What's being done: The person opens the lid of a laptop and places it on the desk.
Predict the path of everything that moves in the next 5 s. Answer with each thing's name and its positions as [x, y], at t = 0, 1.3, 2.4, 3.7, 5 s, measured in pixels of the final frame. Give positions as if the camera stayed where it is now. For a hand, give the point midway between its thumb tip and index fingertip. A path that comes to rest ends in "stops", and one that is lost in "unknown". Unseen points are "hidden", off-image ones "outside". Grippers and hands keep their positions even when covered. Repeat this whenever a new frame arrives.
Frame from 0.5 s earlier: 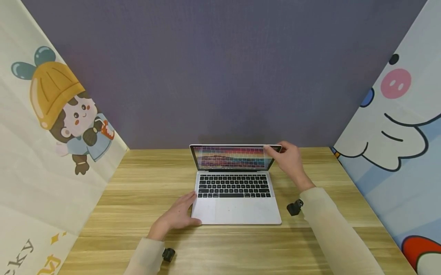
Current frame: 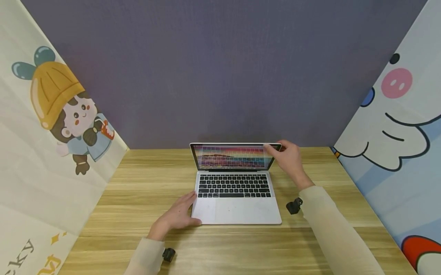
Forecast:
right hand: [271, 149] [272, 140] [274, 132] [273, 142] [275, 145]

